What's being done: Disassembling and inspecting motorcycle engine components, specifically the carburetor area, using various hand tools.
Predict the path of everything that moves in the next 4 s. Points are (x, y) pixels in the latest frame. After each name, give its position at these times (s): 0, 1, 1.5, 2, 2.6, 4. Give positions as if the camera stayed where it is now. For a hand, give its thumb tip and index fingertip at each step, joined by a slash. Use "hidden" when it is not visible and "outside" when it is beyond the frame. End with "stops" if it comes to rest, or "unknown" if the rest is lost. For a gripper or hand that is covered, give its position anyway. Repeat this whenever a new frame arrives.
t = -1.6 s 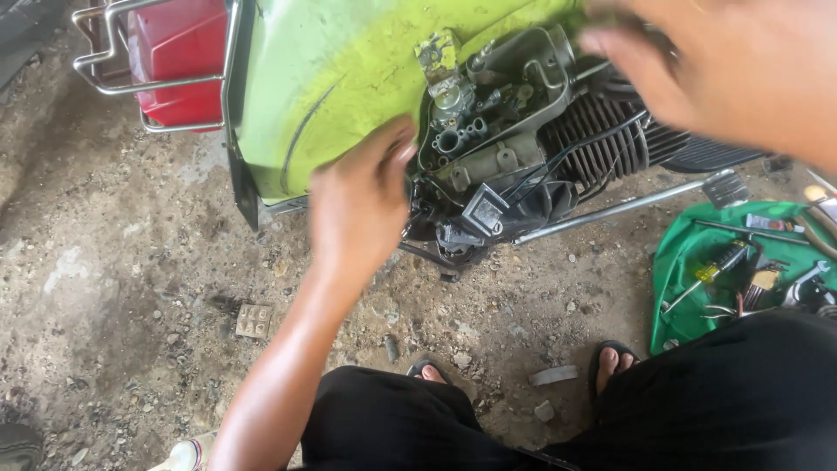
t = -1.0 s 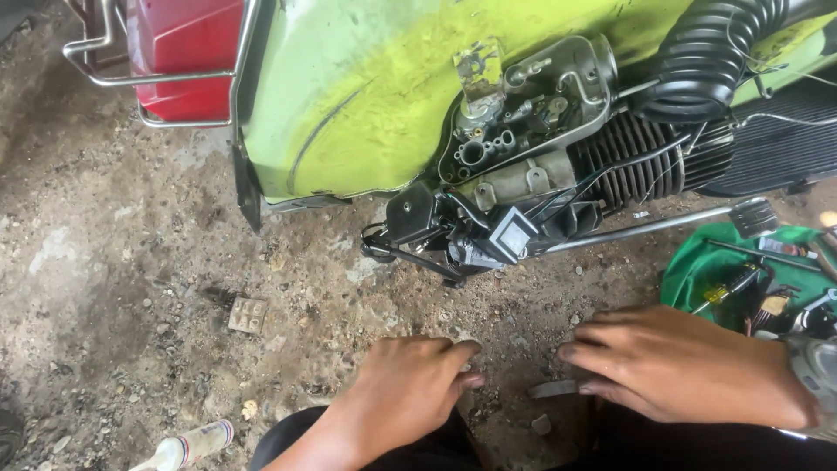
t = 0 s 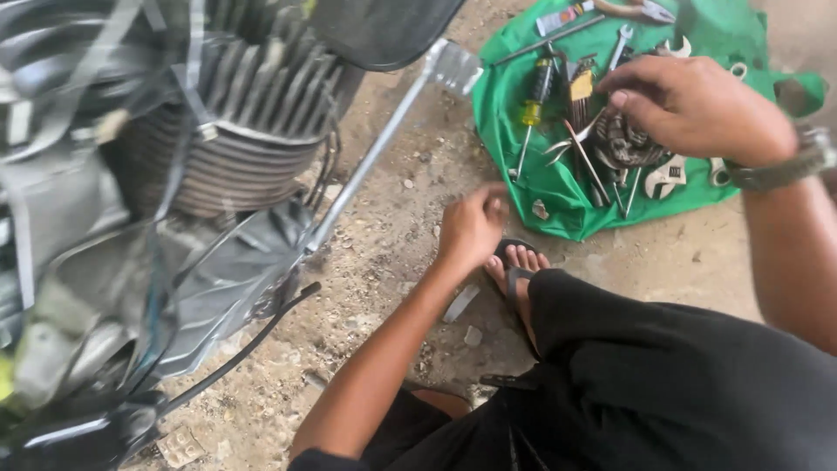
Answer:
striped dirty rag: (632, 139) (672, 137) (689, 180) (637, 154) (625, 146) (623, 184)
left hand: (494, 205)/(501, 195) (670, 130)/(652, 101) (649, 219)/(663, 216) (634, 139)/(655, 150) (625, 132)/(616, 183) (569, 93)/(581, 71)
right hand: (627, 101)/(614, 87) (688, 138)/(682, 99) (696, 151)/(723, 134) (659, 135)/(631, 140) (641, 125)/(641, 114) (660, 50)/(672, 41)

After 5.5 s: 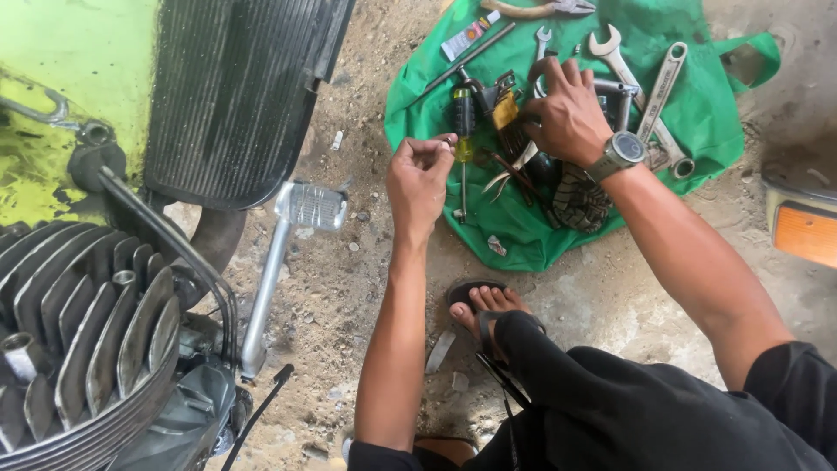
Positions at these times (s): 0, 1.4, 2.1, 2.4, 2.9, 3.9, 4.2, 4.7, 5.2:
small slotted silver screw: (447, 144) (464, 260) hidden hidden hidden (538, 255) (492, 231) (415, 215) (415, 224)
left hand: (450, 149)/(446, 147) (449, 283)/(456, 259) (400, 393)/(402, 369) (442, 316)/(445, 297) (500, 219)/(493, 197) (532, 266)/(520, 249) (493, 248)/(480, 216) (426, 228)/(417, 208) (423, 230)/(417, 218)
right hand: (530, 119)/(524, 110) (582, 174)/(616, 153) (525, 125)/(527, 112) (549, 107)/(551, 106) (563, 88)/(571, 78) (554, 257)/(590, 245) (563, 189)/(596, 190) (480, 163)/(478, 150) (464, 155)/(467, 156)

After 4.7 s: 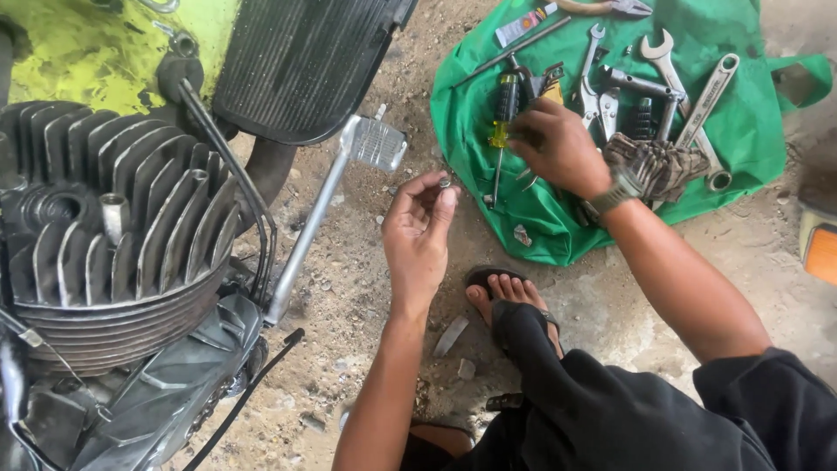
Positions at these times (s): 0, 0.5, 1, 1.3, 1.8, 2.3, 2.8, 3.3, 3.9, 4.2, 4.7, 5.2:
small slotted silver screw: (445, 182) (442, 192) (466, 213) (492, 251) (488, 265) (489, 261) (488, 262) (485, 261) (472, 251) (468, 253) (464, 265) (468, 263)
small metal screw with washer: hidden hidden (523, 173) (531, 223) (519, 243) (517, 246) (519, 253) (518, 251) (501, 251) (496, 261) (493, 265) (487, 257)
left hand: (454, 196)/(448, 175) (450, 199)/(445, 186) (473, 219)/(471, 202) (499, 259)/(490, 240) (498, 273)/(483, 254) (495, 279)/(482, 251) (489, 282)/(487, 250) (496, 283)/(472, 250) (489, 273)/(461, 245) (483, 275)/(459, 245) (473, 279)/(461, 254) (463, 270)/(461, 247)
right hand: (513, 143)/(513, 129) (494, 135)/(497, 136) (526, 182)/(518, 160) (538, 230)/(530, 207) (529, 251)/(524, 222) (530, 261)/(526, 241) (535, 269)/(528, 248) (532, 267)/(524, 246) (516, 267)/(513, 246) (507, 274)/(511, 249) (502, 280)/(508, 260) (502, 268)/(504, 249)

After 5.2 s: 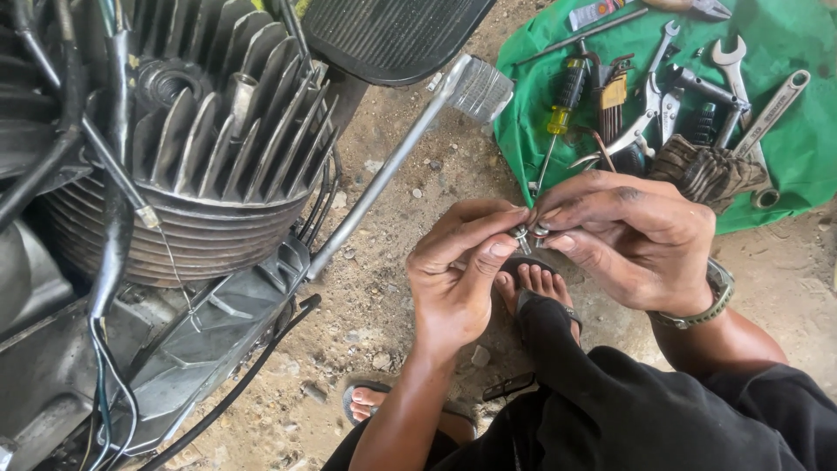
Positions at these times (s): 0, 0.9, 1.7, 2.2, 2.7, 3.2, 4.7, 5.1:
small slotted silver screw: (522, 238) (490, 232) hidden hidden hidden hidden (414, 377) (413, 387)
small metal screw with washer: (540, 234) (513, 228) hidden hidden hidden hidden (460, 370) (450, 409)
left hand: (513, 246)/(518, 220) (490, 246)/(485, 220) (465, 309)/(431, 296) (415, 320)/(381, 325) (422, 323)/(385, 330) (414, 332)/(381, 341) (410, 393)/(397, 353) (400, 401)/(388, 359)
right hand: (555, 246)/(559, 227) (530, 242)/(533, 222) (523, 207)/(491, 200) (485, 240)/(464, 238) (489, 257)/(469, 259) (491, 266)/(472, 259) (496, 387)/(461, 367) (485, 423)/(449, 409)

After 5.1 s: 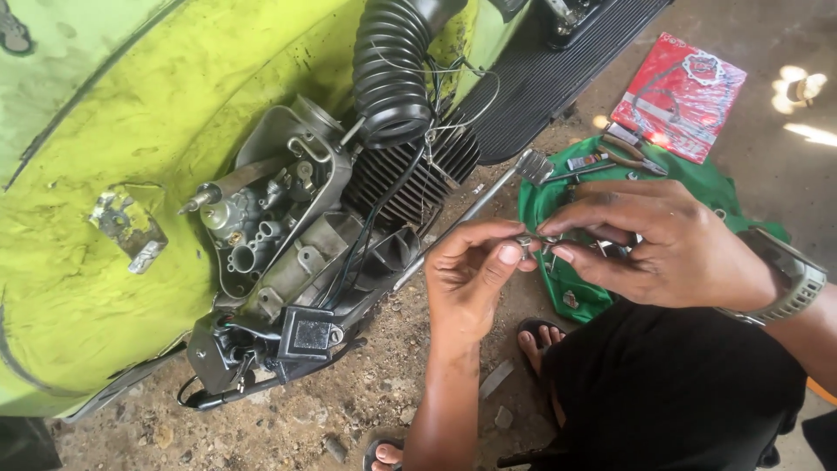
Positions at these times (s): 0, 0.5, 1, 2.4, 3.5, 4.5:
small slotted silver screw: (524, 243) (518, 249) (517, 255) (532, 260) (527, 249) (524, 246)
left hand: (516, 255)/(510, 229) (511, 258)/(505, 234) (503, 258)/(505, 237) (539, 271)/(520, 253) (533, 260)/(522, 239) (530, 261)/(518, 238)

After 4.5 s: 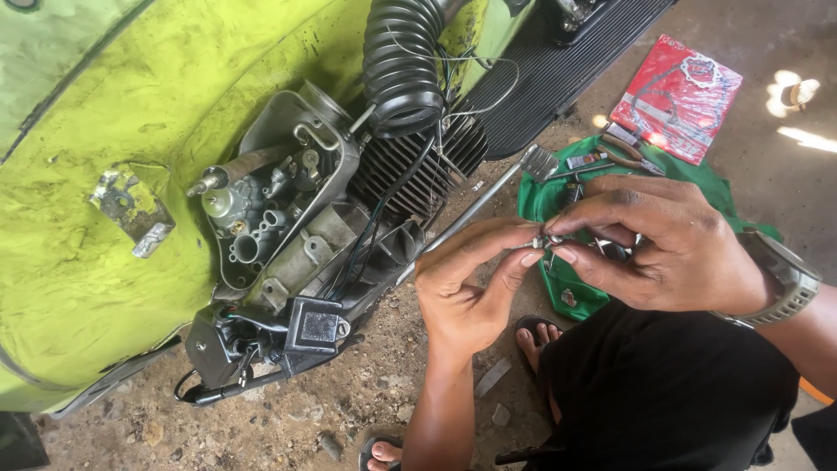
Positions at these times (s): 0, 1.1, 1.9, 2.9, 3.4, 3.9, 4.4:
small slotted silver screw: (535, 243) (526, 239) (520, 243) (519, 234) (521, 235) (518, 233) (514, 239)
left hand: (539, 259)/(530, 235) (528, 254)/(518, 230) (533, 258)/(516, 234) (534, 249)/(518, 232) (535, 251)/(521, 231) (534, 249)/(513, 224) (534, 253)/(510, 226)

